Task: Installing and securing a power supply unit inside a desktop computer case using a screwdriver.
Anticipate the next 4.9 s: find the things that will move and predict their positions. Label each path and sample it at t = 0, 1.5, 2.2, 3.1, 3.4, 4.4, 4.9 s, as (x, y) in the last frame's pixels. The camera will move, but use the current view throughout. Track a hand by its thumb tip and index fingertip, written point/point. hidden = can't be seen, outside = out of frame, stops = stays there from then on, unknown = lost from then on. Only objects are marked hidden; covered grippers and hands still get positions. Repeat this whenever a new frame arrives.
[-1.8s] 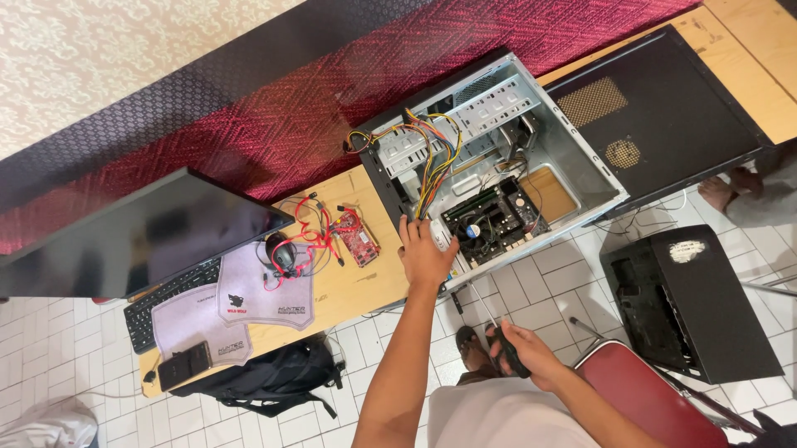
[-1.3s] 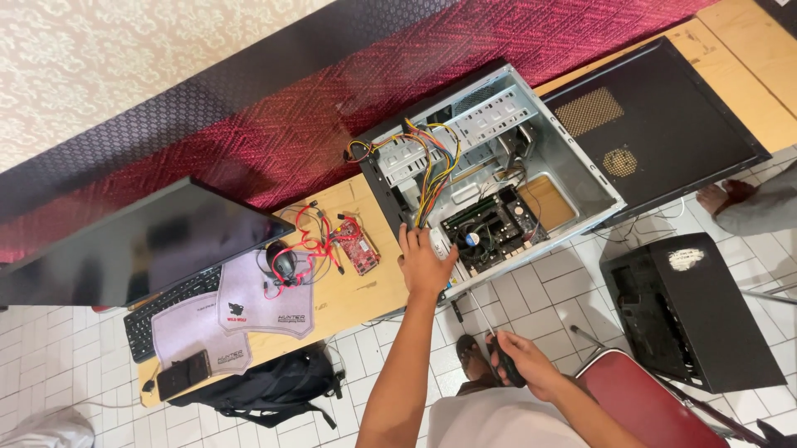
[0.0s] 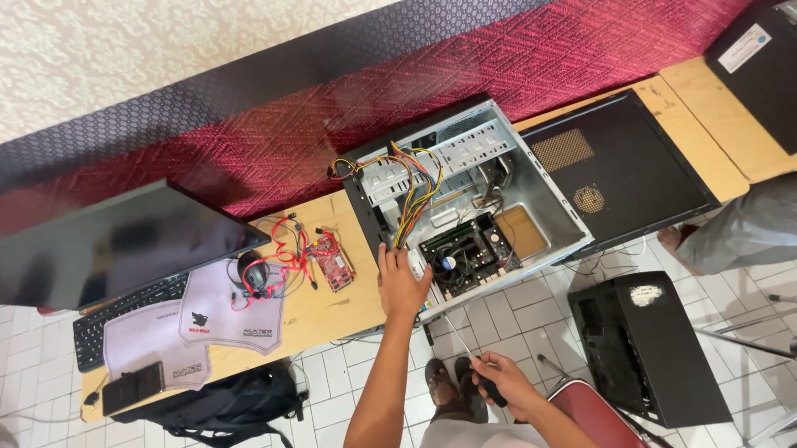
right hand: (472, 356)/(483, 370) (470, 357)/(461, 379) (468, 358)/(460, 378) (461, 362)/(451, 374) (463, 360)/(454, 373) (466, 361)/(456, 373) (467, 366)/(460, 374)

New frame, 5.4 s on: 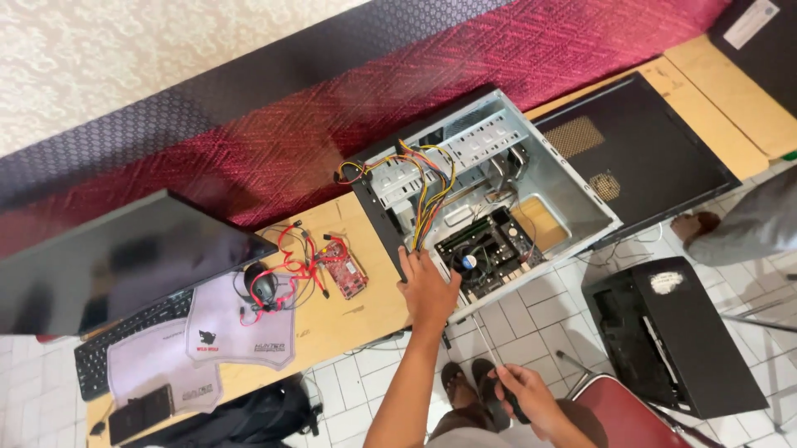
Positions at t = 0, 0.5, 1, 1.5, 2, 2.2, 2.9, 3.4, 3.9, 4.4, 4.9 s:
right hand: (499, 363)/(489, 378) (498, 366)/(489, 378) (504, 368)/(515, 388) (504, 364)/(494, 386) (497, 366)/(490, 382) (497, 365)/(499, 379) (502, 361)/(490, 381) (504, 363)/(500, 366) (503, 359)/(513, 385) (496, 360)/(503, 387) (497, 364)/(506, 388)

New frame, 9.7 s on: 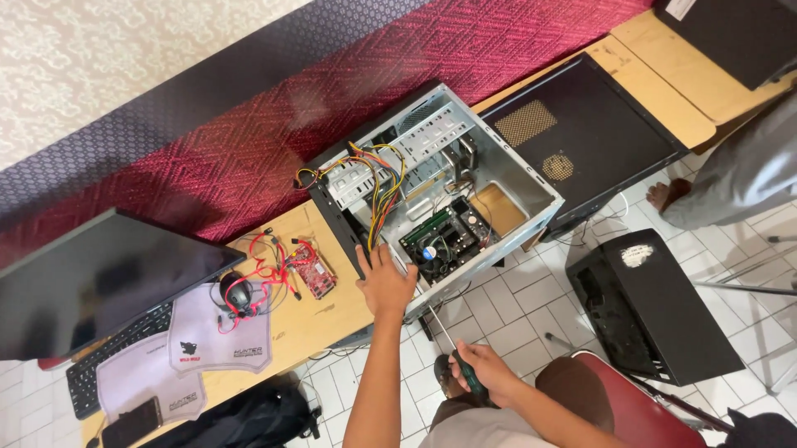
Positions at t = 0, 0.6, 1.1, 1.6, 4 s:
black-handled screwdriver: (455, 352) (462, 348) (460, 351) (598, 251) (549, 301)
right hand: (456, 339)/(451, 364) (463, 333)/(454, 356) (465, 331)/(447, 356) (592, 256)/(588, 260) (530, 291)/(542, 312)

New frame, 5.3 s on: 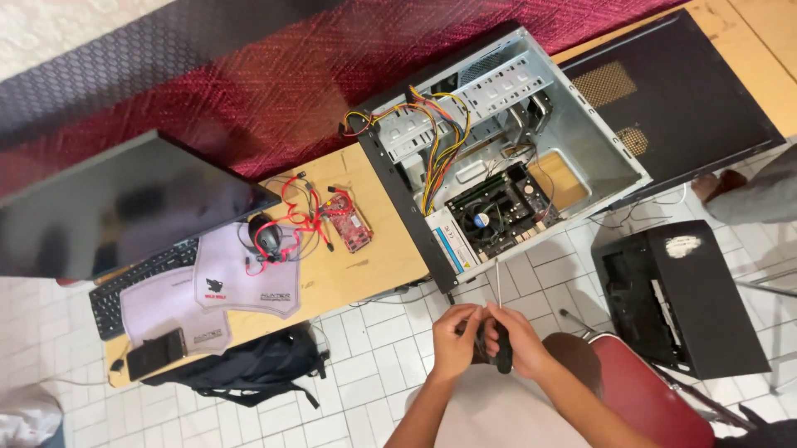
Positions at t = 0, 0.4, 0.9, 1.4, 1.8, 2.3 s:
black-handled screwdriver: (501, 317) (489, 338) (487, 335) (493, 345) stops
left hand: (479, 311)/(485, 312) (453, 301)/(463, 308) stops
right hand: (488, 302)/(495, 336) (487, 322)/(484, 348) (480, 328)/(495, 356) (487, 336)/(495, 362) stops

